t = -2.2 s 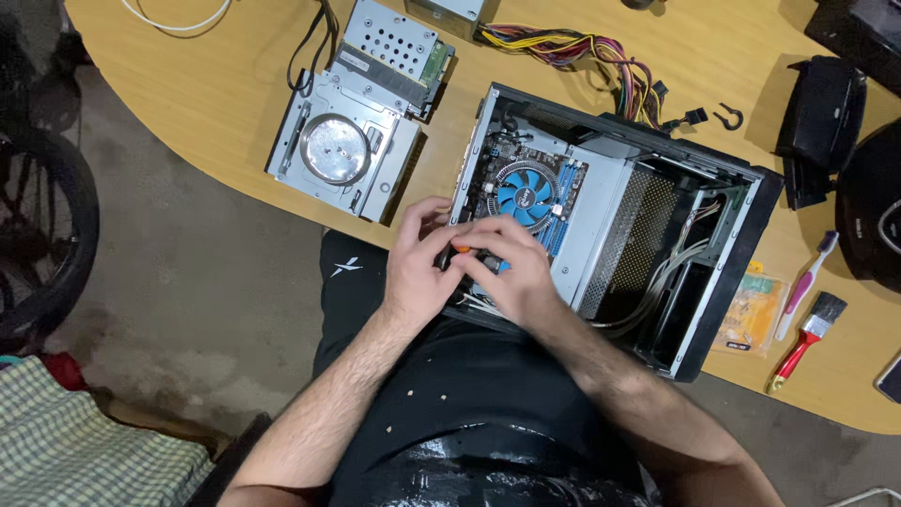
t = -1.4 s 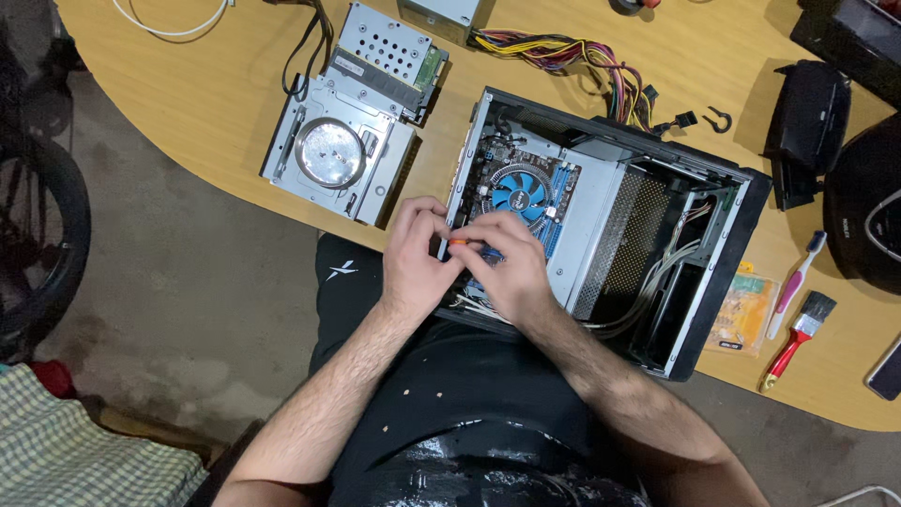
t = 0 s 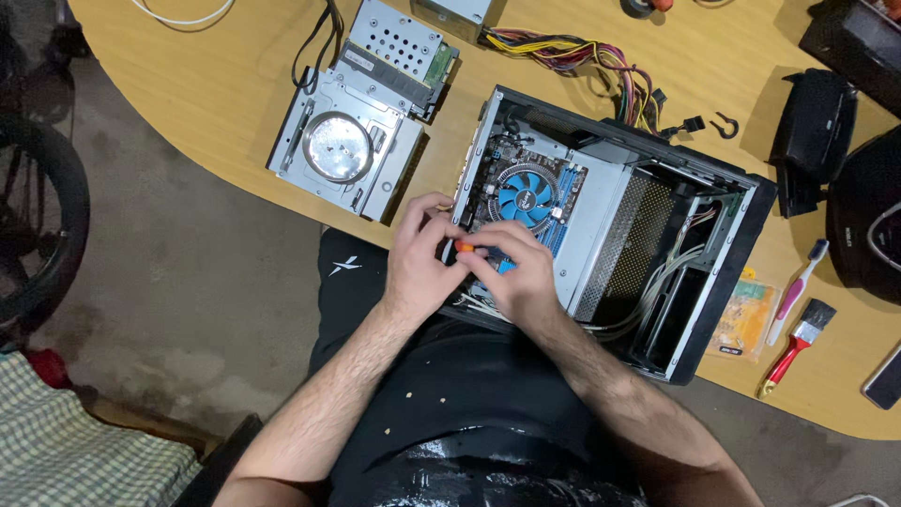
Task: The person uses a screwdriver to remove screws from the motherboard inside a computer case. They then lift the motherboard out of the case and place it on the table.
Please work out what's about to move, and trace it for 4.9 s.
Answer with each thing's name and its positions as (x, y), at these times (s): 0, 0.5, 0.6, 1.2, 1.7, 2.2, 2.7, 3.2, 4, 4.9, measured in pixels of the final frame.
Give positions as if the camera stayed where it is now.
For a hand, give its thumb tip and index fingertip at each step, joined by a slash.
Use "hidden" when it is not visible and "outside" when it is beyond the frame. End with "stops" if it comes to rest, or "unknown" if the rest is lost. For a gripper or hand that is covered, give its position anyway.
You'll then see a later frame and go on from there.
orange-handled screwdriver: (465, 248) (467, 246) (471, 247) (493, 241) (477, 245) (477, 247) (475, 249) stops
left hand: (470, 247)/(461, 236) (473, 255)/(467, 225) (469, 254)/(465, 238) (471, 270)/(439, 219) (463, 270)/(437, 225) stops
right hand: (466, 252)/(465, 242) (470, 253)/(463, 238) (471, 249)/(465, 240) (490, 244)/(492, 227) (476, 254)/(470, 235) (475, 255)/(468, 239) (474, 258)/(466, 241) stops

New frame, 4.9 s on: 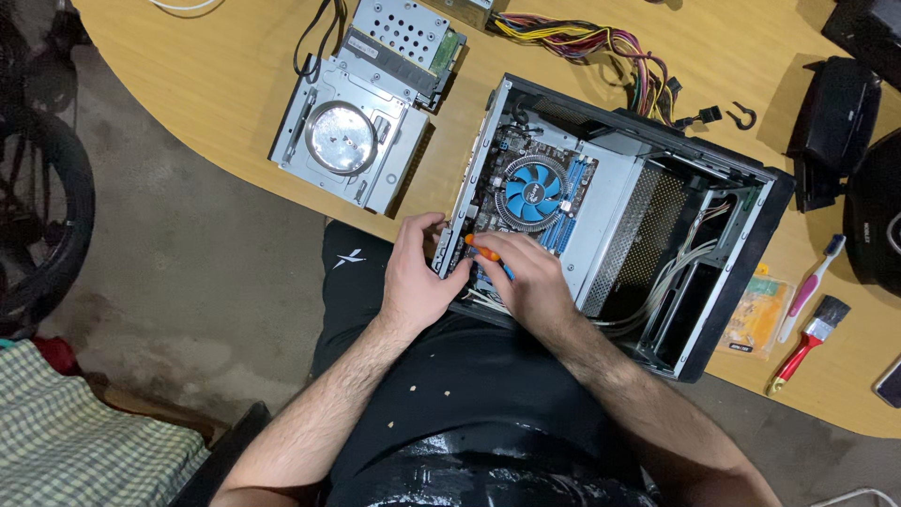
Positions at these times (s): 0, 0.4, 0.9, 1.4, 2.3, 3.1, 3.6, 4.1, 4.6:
orange-handled screwdriver: (481, 249) (473, 242) (477, 242) (483, 246) (545, 242) (556, 241) (554, 252) (501, 253) (468, 263)
small metal screw: hidden hidden hidden hidden (504, 251) (495, 252) (344, 149) hidden hidden
left hand: (467, 262)/(442, 217) (467, 255)/(468, 216) (472, 247)/(479, 223) (476, 253)/(467, 236) (496, 259)/(501, 250) (495, 252)/(489, 247) (352, 158)/(339, 148) (448, 285)/(433, 255) (433, 283)/(431, 268)
right hand: (478, 255)/(471, 241) (470, 246)/(469, 229) (485, 241)/(477, 233) (475, 251)/(479, 227) (568, 239)/(565, 223) (589, 234)/(583, 222) (588, 238)/(577, 230) (488, 261)/(491, 238) (465, 269)/(459, 255)

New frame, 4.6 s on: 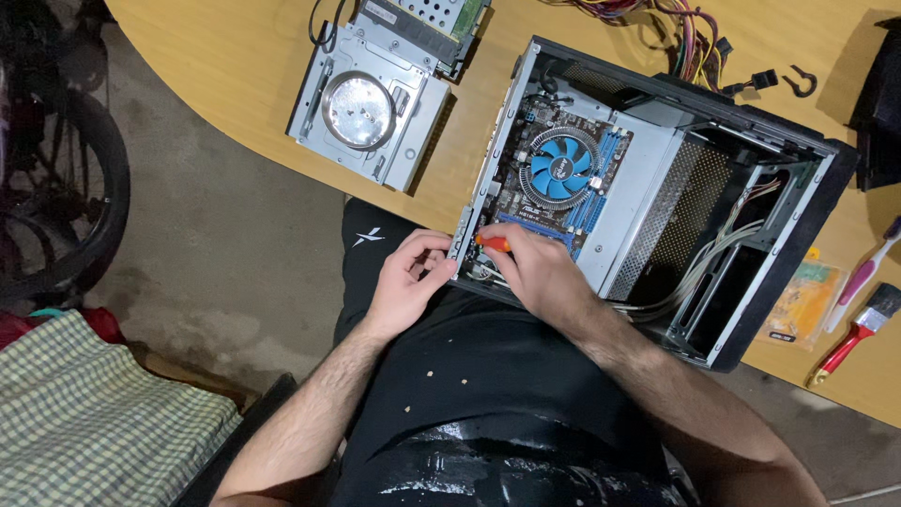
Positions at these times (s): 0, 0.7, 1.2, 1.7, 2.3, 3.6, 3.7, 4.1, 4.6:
orange-handled screwdriver: (491, 242) (490, 255) (494, 254) (476, 259) (477, 250) hidden hidden (484, 245) (478, 255)
left hand: (454, 263)/(452, 247) (483, 260)/(488, 246) (484, 253)/(487, 250) (488, 261)/(489, 242) (489, 251)/(488, 226) (478, 256)/(483, 226) (484, 260)/(480, 236) (485, 253)/(488, 217) (492, 254)/(476, 246)
right hand: (487, 249)/(482, 234) (489, 255)/(489, 238) (471, 267)/(485, 241) (473, 258)/(484, 256) (475, 256)/(474, 245) (469, 262)/(470, 253) (471, 259)/(472, 249) (488, 250)/(486, 243) (482, 250)/(478, 246)

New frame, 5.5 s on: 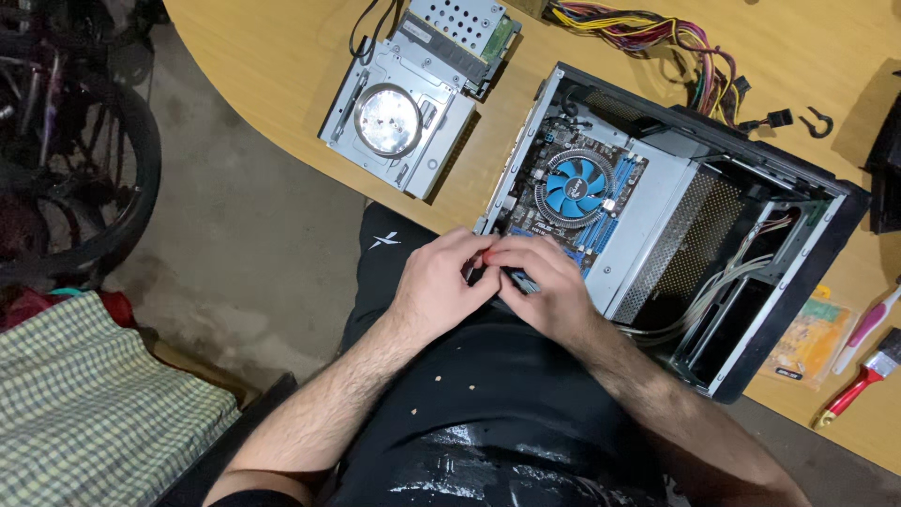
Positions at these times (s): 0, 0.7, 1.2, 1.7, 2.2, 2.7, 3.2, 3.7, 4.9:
orange-handled screwdriver: (484, 258) (489, 257) (494, 264) (512, 247) (590, 253) (609, 262) (626, 273) (601, 285) (591, 277)
small metal screw: hidden hidden hidden hidden (531, 270) (557, 266) (571, 269) (569, 280) (555, 278)
left hand: (495, 266)/(496, 254) (489, 259)/(484, 254) (504, 268)/(486, 257) (469, 280)/(452, 249) (530, 276)/(529, 243) (553, 266)/(552, 263) (565, 275)/(572, 263) (565, 280)/(564, 265) (555, 277)/(556, 280)
right hand: (491, 264)/(484, 259) (495, 264)/(489, 260) (489, 266)/(489, 254) (511, 253)/(507, 233) (615, 246)/(615, 232) (635, 259)/(633, 244) (585, 282)/(600, 256) (571, 289)/(566, 277) (575, 278)/(560, 280)

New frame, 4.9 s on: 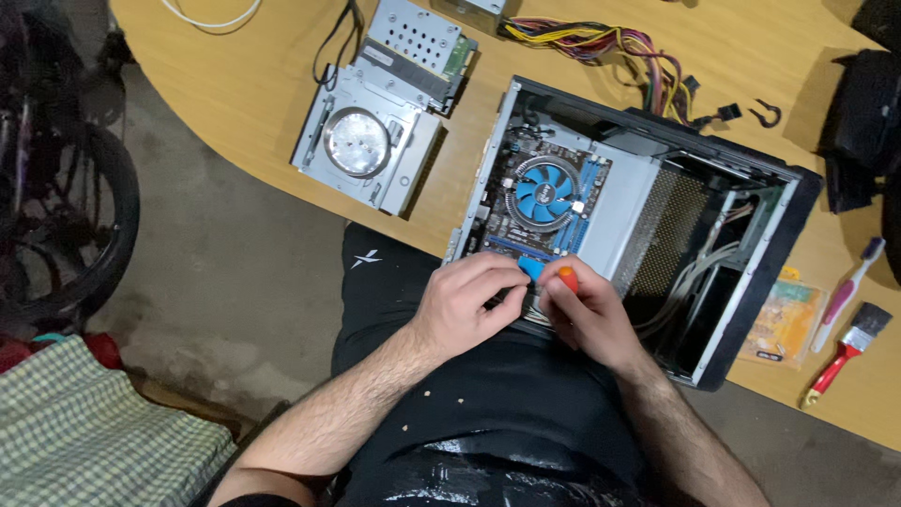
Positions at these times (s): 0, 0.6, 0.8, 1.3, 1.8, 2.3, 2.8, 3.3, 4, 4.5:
orange-handled screwdriver: (565, 279) (558, 297) (563, 300) (655, 289) (656, 298) (642, 291) (640, 293) (644, 243) (643, 228) (643, 228)
small metal screw: (529, 283) (355, 160) hidden hidden hidden hidden hidden hidden hidden hidden
left hand: (529, 282)/(530, 285) (353, 169)/(350, 161) (387, 190)/(389, 192) (416, 255)/(420, 282) (438, 242)/(429, 247) (441, 239)/(440, 239) (447, 247)/(444, 247) stops
right hand: (551, 281)/(537, 284) (539, 304)/(538, 310) (555, 304)/(556, 324) (644, 290)/(621, 281) (631, 286)/(625, 313) (616, 292)/(607, 287) (615, 294)/(607, 302) (624, 246)/(646, 224) (577, 251)/(607, 214) (565, 245)/(589, 230)

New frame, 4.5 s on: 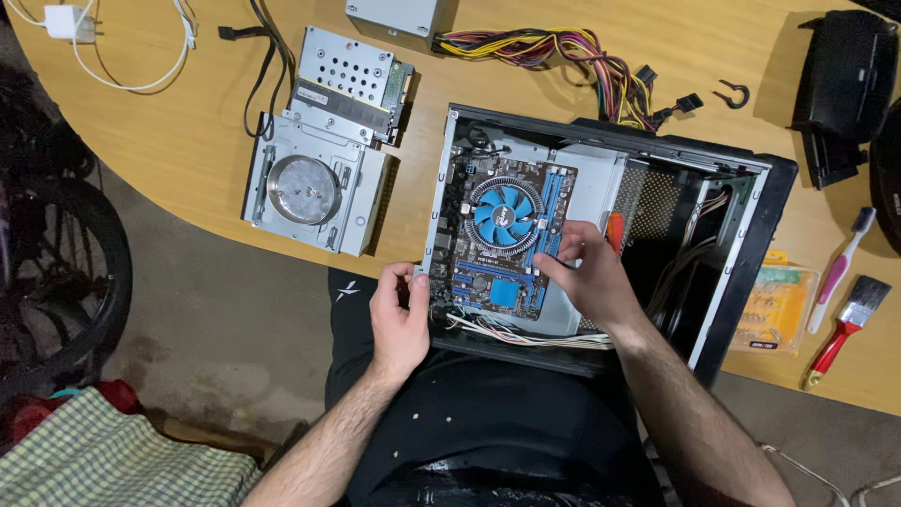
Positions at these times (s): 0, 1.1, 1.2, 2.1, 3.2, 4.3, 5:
motherboard with blue fan: (504, 238) (509, 240) (514, 240) (553, 257) (556, 314) (561, 316) (537, 321)
left hand: (417, 276)/(418, 278) (417, 277)/(416, 277) (417, 277)/(417, 278) (414, 274)/(415, 276) (454, 259)/(451, 257) (480, 309)/(451, 256) (459, 296)/(456, 282)
right hand: (538, 257)/(562, 236) (549, 253)/(558, 225) (551, 251)/(572, 224) (600, 261)/(599, 226) (626, 317)/(617, 263) (620, 315)/(619, 263) (614, 354)/(618, 322)

